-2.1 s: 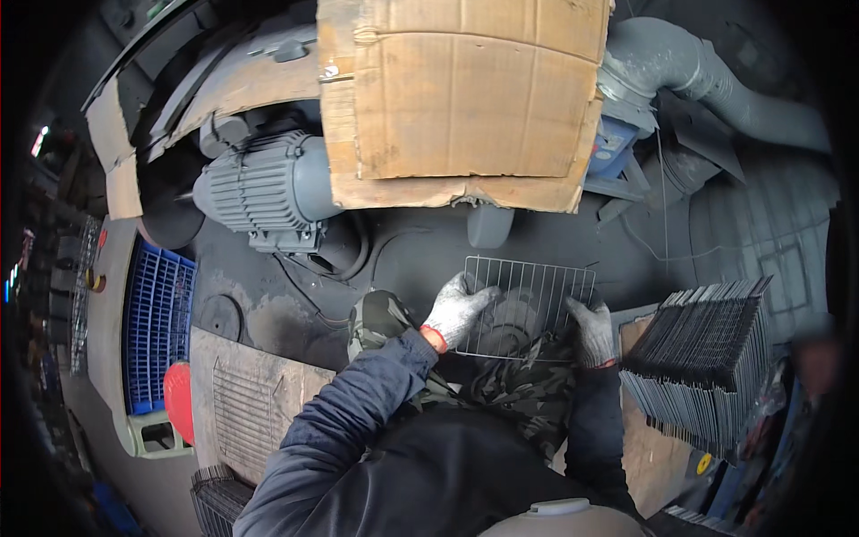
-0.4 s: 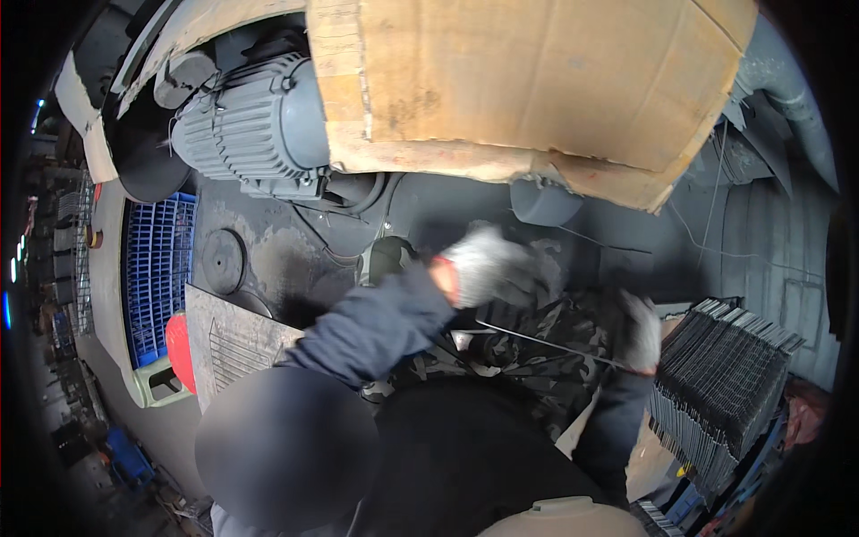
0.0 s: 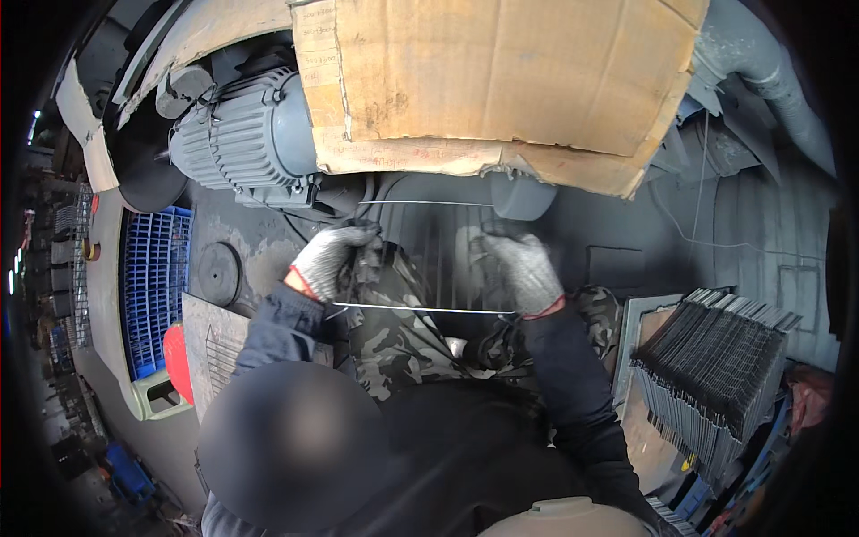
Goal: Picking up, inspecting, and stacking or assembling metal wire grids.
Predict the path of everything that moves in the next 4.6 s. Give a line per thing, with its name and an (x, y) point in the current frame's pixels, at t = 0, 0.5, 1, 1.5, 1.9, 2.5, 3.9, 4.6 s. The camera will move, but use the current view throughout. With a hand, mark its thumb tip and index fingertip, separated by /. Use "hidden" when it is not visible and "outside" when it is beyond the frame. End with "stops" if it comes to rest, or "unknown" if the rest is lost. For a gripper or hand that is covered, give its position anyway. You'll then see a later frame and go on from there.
metal wire grid: (424, 255) (583, 332) (500, 348) (502, 279) (519, 270) (498, 326) (479, 257) (419, 313)
left hand: (379, 228)/(390, 232) (542, 303)/(552, 283) (441, 327)/(442, 312) (442, 268)/(458, 267) (456, 258)/(471, 257) (431, 321)/(444, 308) (414, 254)/(441, 249) (328, 339)/(361, 316)
right hand: (504, 241)/(491, 239) (655, 351)/(657, 321) (574, 358)/(571, 329) (566, 296)/(560, 280) (597, 288)/(594, 255) (568, 344)/(564, 314) (557, 257)/(539, 251) (549, 314)/(523, 286)

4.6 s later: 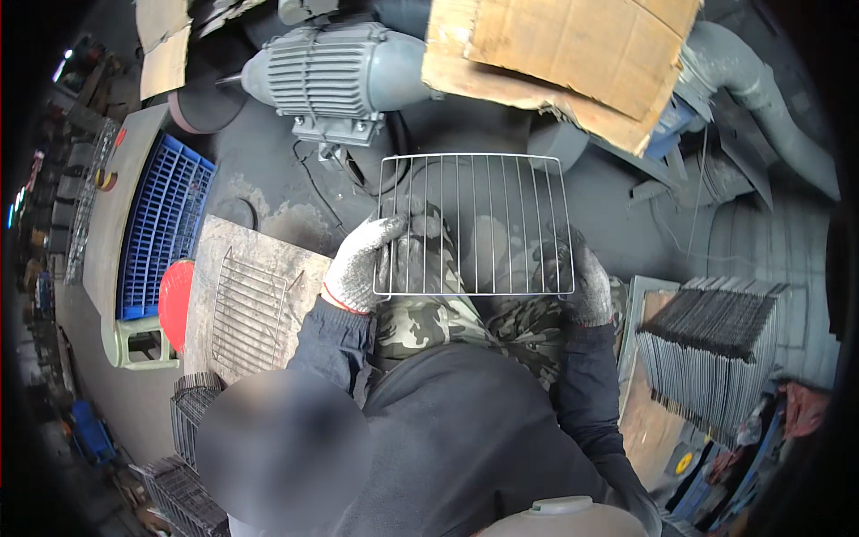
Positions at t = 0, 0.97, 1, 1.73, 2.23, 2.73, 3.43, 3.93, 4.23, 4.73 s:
metal wire grid: (474, 223) (562, 258) (562, 260) (528, 241) (514, 197) (535, 204) (487, 257) (509, 279) (505, 265) (552, 244)
left hand: (396, 222)/(428, 210) (518, 273)/(520, 211) (520, 272)/(518, 207) (491, 228)/(498, 228) (465, 183)/(487, 190) (480, 188)/(502, 194) (415, 276)/(439, 254) (442, 287)/(466, 271) (443, 273)/(462, 258) (525, 230)/(523, 221)
right hand: (578, 244)/(553, 228) (619, 263)/(624, 244) (617, 262)/(623, 243) (583, 252)/(573, 246) (581, 214)/(566, 206) (584, 225)/(582, 214) (543, 277)/(535, 252) (561, 299)/(559, 279) (553, 277)/(553, 261) (590, 259)/(586, 257)

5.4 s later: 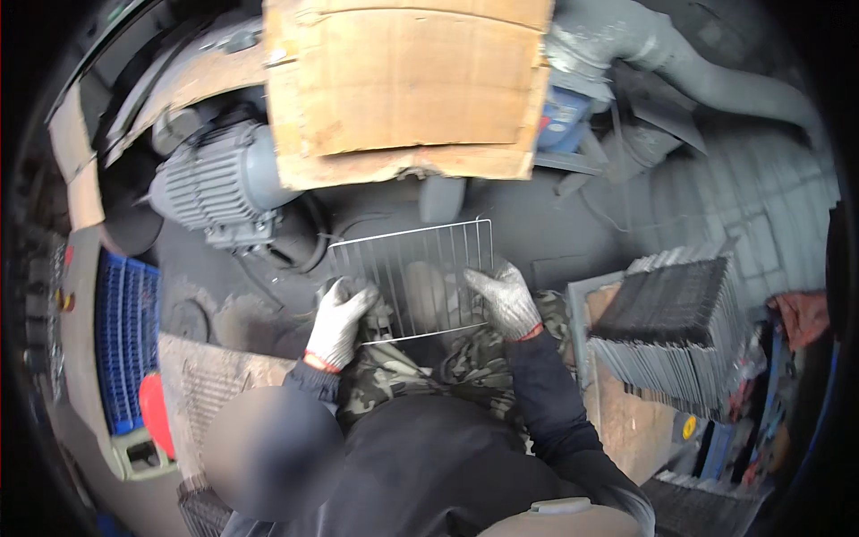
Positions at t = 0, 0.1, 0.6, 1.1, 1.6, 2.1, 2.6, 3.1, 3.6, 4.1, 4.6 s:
metal wire grid: (415, 281) (459, 281) (781, 379) (734, 318) (728, 327) (724, 329) hidden hidden hidden hidden hidden
metal wire grid: (215, 403) (215, 403) (215, 403) (215, 403) (215, 403) (215, 403) (193, 412) (323, 325) (459, 288) (430, 279) (453, 279)
left hand: (373, 293)/(374, 286) (376, 300)/(378, 286) (303, 327)/(306, 314) (183, 403)/(175, 401) (177, 402)/(166, 406) (177, 400)/(170, 397) (161, 407)/(162, 403) (304, 301)/(291, 284) (415, 271)/(407, 259) (388, 255)/(379, 250) (408, 259)/(401, 252)
right hand: (471, 272)/(468, 265) (527, 283)/(525, 271) (769, 384)/(784, 371) (732, 361)/(745, 330) (723, 352)/(739, 336) (710, 356)/(725, 341) (639, 403)/(680, 371) (377, 324)/(384, 308) (505, 283)/(500, 274) (474, 253)/(471, 244) (489, 253)/(486, 243)

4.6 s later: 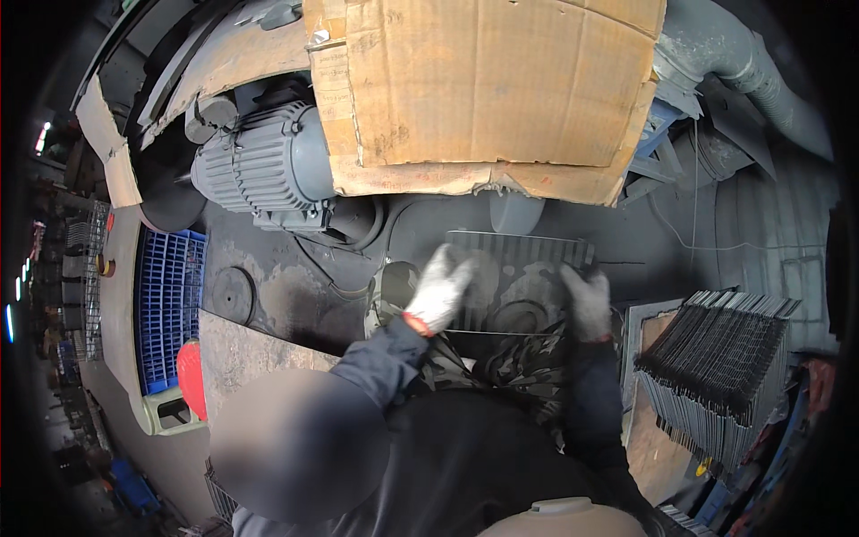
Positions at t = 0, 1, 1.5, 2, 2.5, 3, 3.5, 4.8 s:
metal wire grid: (515, 283) (536, 298) (474, 280) (433, 275) (430, 326) (454, 331) (466, 334) (527, 269)
left hand: (472, 264)/(465, 254) (505, 261)/(508, 259) (428, 255)/(436, 251) (376, 263)/(386, 260) (365, 321)/(371, 312) (400, 326)/(402, 309) (413, 354)/(414, 335) (494, 258)/(486, 255)
right hand: (558, 268)/(557, 255) (606, 281)/(594, 275) (537, 270)/(526, 268) (489, 254)/(478, 249) (481, 303)/(472, 292) (518, 322)/(512, 303) (535, 341)/(534, 320) (573, 269)/(573, 258)

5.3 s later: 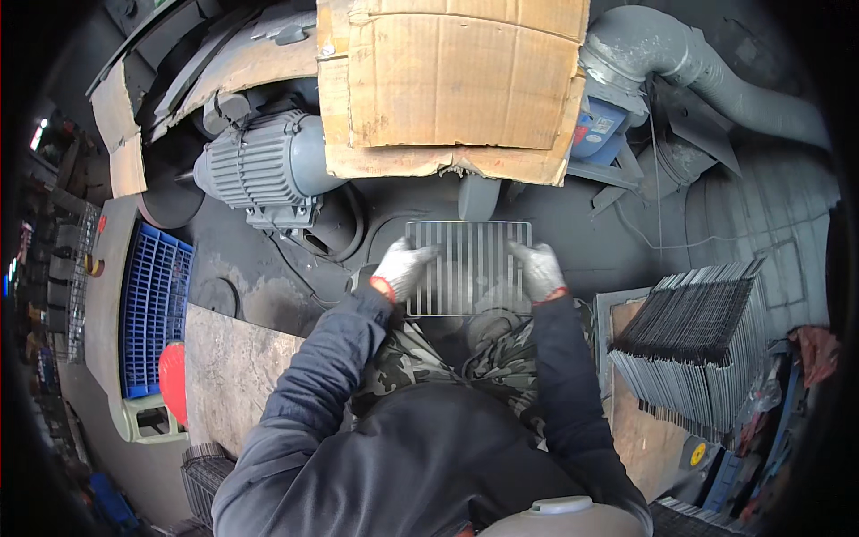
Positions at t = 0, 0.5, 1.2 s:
metal wire grid: (468, 268) (439, 266) (524, 252)
left hand: (438, 250)/(433, 242) (391, 247)/(397, 254) (423, 281)/(365, 241)
right hand: (511, 243)/(516, 253) (491, 250)/(485, 242) (555, 288)/(559, 273)

